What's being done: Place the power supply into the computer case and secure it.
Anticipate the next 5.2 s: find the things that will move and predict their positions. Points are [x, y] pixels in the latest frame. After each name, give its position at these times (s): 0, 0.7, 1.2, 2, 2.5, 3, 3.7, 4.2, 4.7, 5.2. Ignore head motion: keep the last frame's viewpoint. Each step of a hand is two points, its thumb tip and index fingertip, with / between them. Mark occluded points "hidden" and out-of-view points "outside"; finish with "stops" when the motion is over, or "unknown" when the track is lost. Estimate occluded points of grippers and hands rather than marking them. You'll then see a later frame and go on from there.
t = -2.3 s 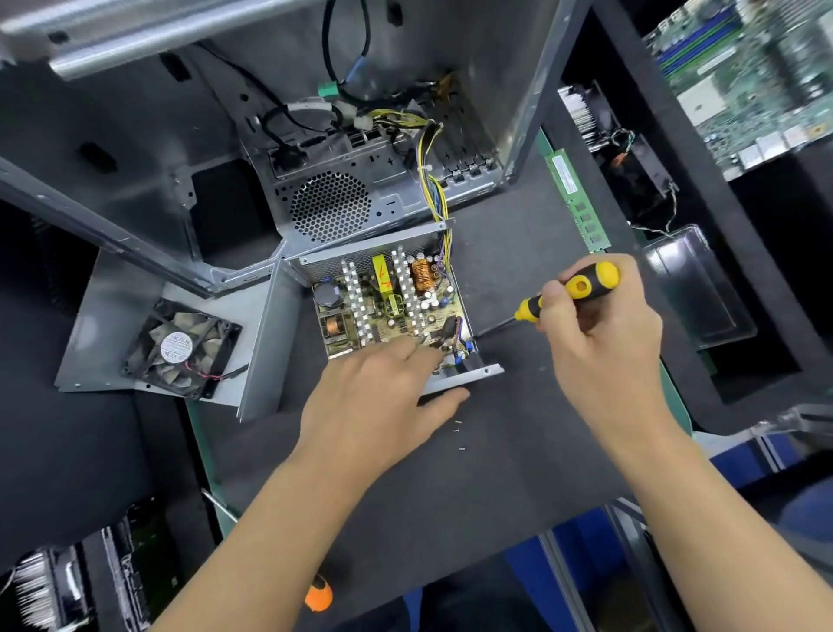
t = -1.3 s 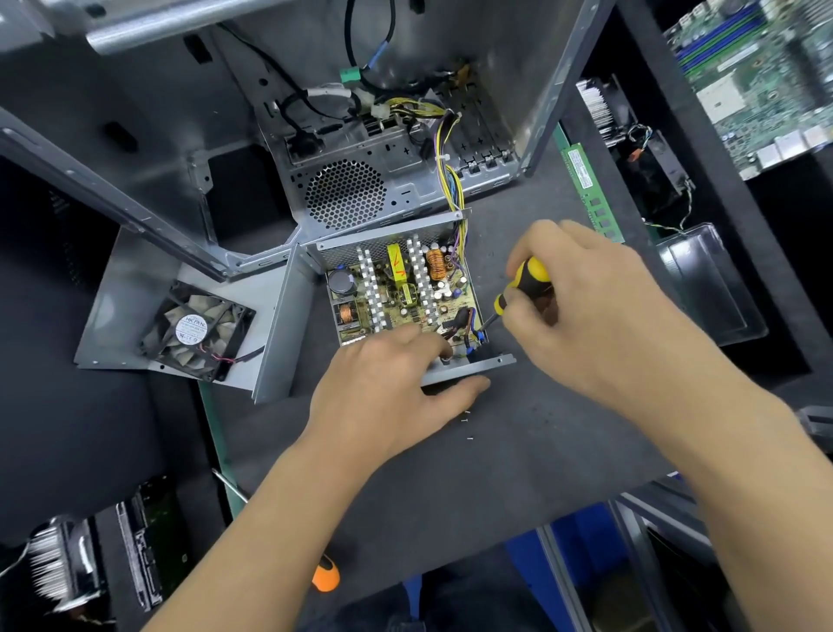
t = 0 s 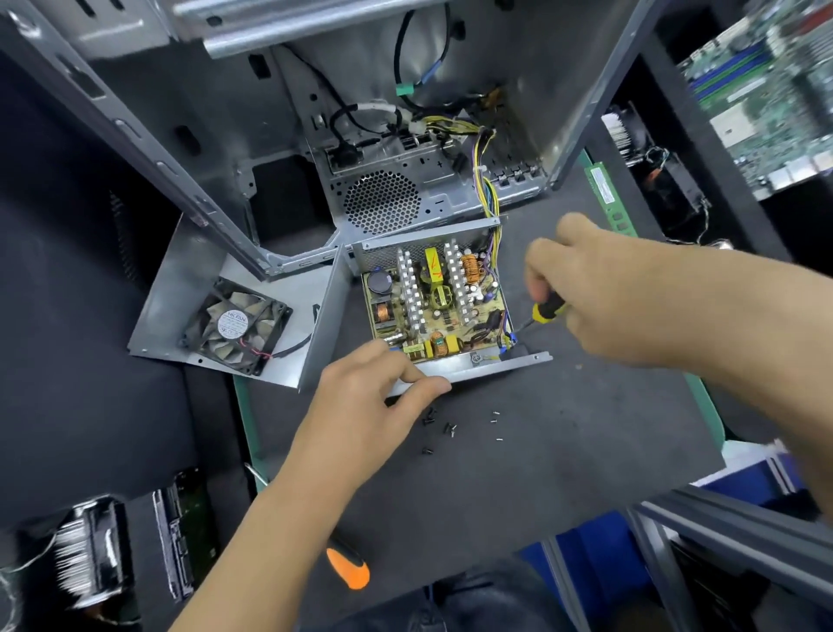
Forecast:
yellow and black screwdriver: [548, 310] [540, 322] [550, 325] [547, 315] [548, 324] [546, 324] [557, 288] [465, 312] [442, 321] [440, 323]
left hand: [446, 374]/[418, 391] [362, 344]/[406, 312] [350, 328]/[375, 343] [364, 376]/[363, 359] [343, 387]/[344, 369] [341, 394]/[348, 376] [342, 407]/[348, 383] [337, 395]/[342, 375] [328, 393]/[328, 370] [330, 392]/[331, 369]
right hand: [567, 309]/[545, 293] [524, 293]/[556, 295] [555, 327]/[545, 311] [535, 305]/[554, 300] [540, 292]/[584, 302] [536, 298]/[581, 302] [550, 254]/[584, 271] [505, 247]/[505, 288] [475, 259]/[482, 303] [470, 261]/[482, 307]

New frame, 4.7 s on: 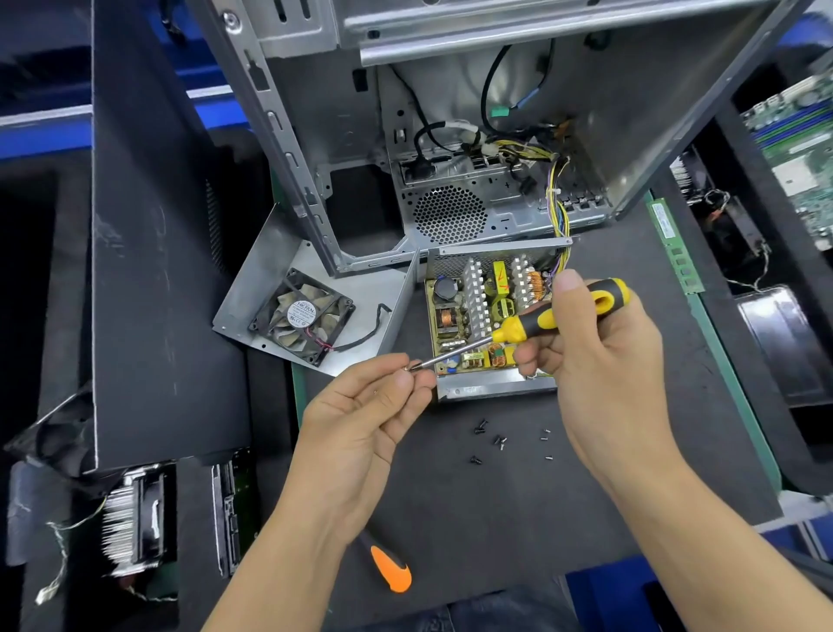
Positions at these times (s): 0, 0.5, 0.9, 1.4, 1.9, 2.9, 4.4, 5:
yellow and black screwdriver: [526, 326] [522, 328] [522, 331] [514, 332] [517, 323] [471, 315] [452, 340] [454, 335]
open power supply with circuit board and wires: [498, 317] [498, 317] [498, 317] [498, 317] [498, 317] [462, 329] [451, 325] [448, 342]
left hand: [406, 383]/[408, 361] [408, 383]/[410, 361] [409, 383]/[405, 363] [402, 379]/[403, 361] [439, 384]/[416, 345] [471, 394]/[445, 342] [469, 395]/[455, 364] [469, 395]/[456, 377]
right hand: [566, 270]/[569, 313] [561, 271]/[567, 316] [547, 268]/[572, 319] [533, 277]/[555, 321] [529, 279]/[535, 310] [436, 331]/[464, 310] [422, 358]/[445, 325] [442, 334]/[438, 314]

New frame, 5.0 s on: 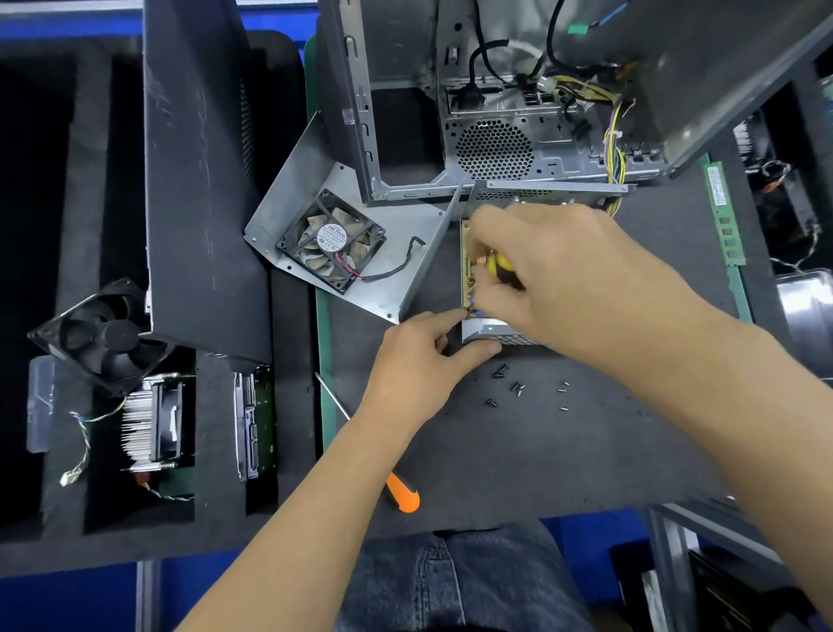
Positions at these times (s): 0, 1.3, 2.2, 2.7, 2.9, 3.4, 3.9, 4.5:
yellow and black screwdriver: [500, 267] hidden hidden [558, 236] [590, 252] [575, 277] [584, 265] [600, 243]
open power supply with circuit board and wires: [484, 280] [539, 270] stops
left hand: [497, 337]/[484, 319] [427, 340]/[438, 337] [438, 338]/[445, 336] [443, 323]/[456, 320] [453, 322]/[463, 312] [457, 311]/[467, 297] [465, 310]/[474, 298] [471, 284]/[478, 264]
right hand: [488, 265]/[485, 244] [486, 242]/[507, 244] [466, 266]/[489, 263] [528, 195]/[563, 221] [637, 200]/[648, 252] [609, 227]/[635, 279] [629, 208]/[640, 264] [647, 161]/[661, 238]

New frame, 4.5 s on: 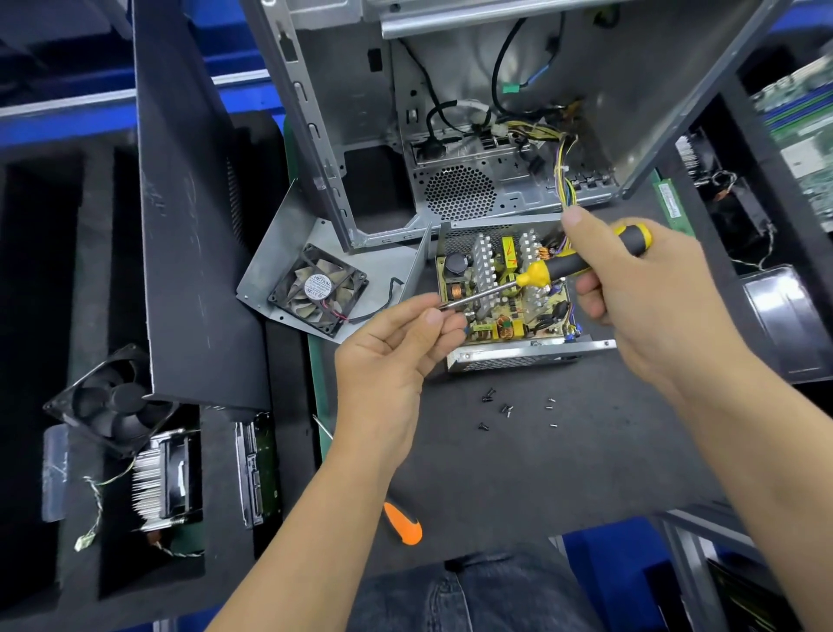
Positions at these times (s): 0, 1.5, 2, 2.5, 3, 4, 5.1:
yellow and black screwdriver: [548, 270] [549, 212] [509, 207] [475, 229] [464, 236] [446, 259] [515, 219]
open power supply with circuit board and wires: [508, 295] [506, 287] [506, 307] [499, 319] [497, 320] [514, 307] [514, 307]
left hand: [440, 318]/[444, 299] [476, 333]/[476, 335] [508, 370]/[502, 394] [483, 347]/[448, 310] [487, 348]/[444, 306] [431, 370]/[441, 334] [445, 332]/[456, 337]
right hand: [575, 197]/[599, 261] [560, 177]/[566, 193] [487, 207]/[512, 208] [445, 245]/[471, 233] [437, 254]/[464, 238] [439, 229]/[452, 211] [529, 183]/[548, 195]

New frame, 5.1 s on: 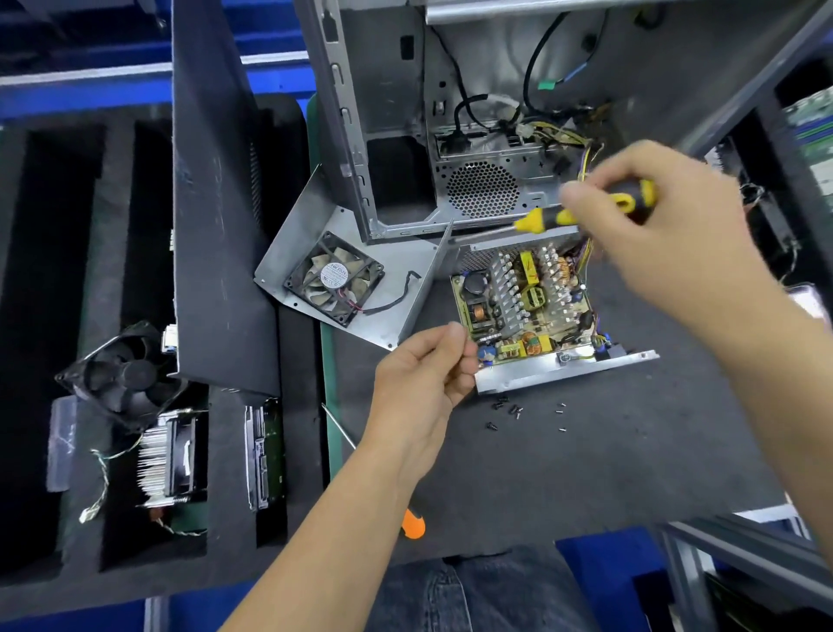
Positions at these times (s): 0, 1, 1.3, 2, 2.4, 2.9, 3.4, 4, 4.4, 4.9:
yellow and black screwdriver: [547, 219] [590, 287] [591, 284] [625, 282] [636, 277] [737, 258] [741, 250] [660, 265] [664, 262] [652, 259]
open power supply with circuit board and wires: [531, 306] [531, 306] [531, 306] [531, 306] [531, 306] [531, 306] [539, 310] [516, 357] stops
left hand: [464, 329]/[474, 335] [478, 327]/[484, 311] [483, 324]/[485, 309] [510, 324]/[514, 304] [551, 317]/[537, 290] [599, 134]/[571, 174] [585, 204]/[565, 195] [561, 246]/[574, 235] stops
right hand: [565, 183]/[582, 197] [621, 239]/[633, 274] [611, 235]/[627, 260] [632, 247]/[620, 270] [643, 241]/[639, 276] [753, 228]/[747, 260] [763, 225]/[753, 252] [679, 235]/[669, 268] [643, 244]/[652, 266] [629, 243]/[644, 261]

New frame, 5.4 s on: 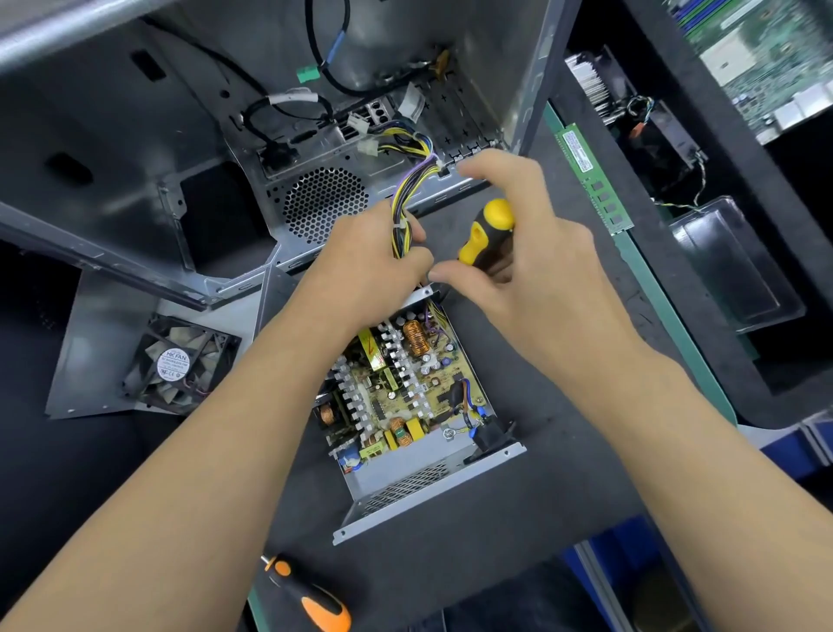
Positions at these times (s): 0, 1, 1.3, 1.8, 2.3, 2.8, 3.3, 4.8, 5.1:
yellow and black screwdriver: [479, 244] [454, 295] [448, 292] [437, 277] [447, 286] [451, 280] [551, 279] [509, 365] [499, 385]
open power supply with circuit board and wires: [397, 397] [390, 403] [388, 405] [389, 401] [388, 403] [383, 416] [404, 401] [385, 372] [387, 371]
left hand: [417, 251]/[421, 239] [422, 241]/[407, 251] [415, 244]/[398, 250] [412, 240]/[402, 246] [425, 246]/[398, 253] [402, 198]/[395, 224] [425, 483]/[418, 297] [448, 418]/[478, 381] [450, 412]/[472, 365]
right hand: [431, 271]/[462, 189] [442, 253]/[462, 240] [455, 253]/[456, 230] [436, 280]/[423, 234] [455, 260]/[436, 244] [407, 231]/[469, 223] [563, 287]/[559, 305] [493, 399]/[526, 398] [494, 399]/[525, 413]

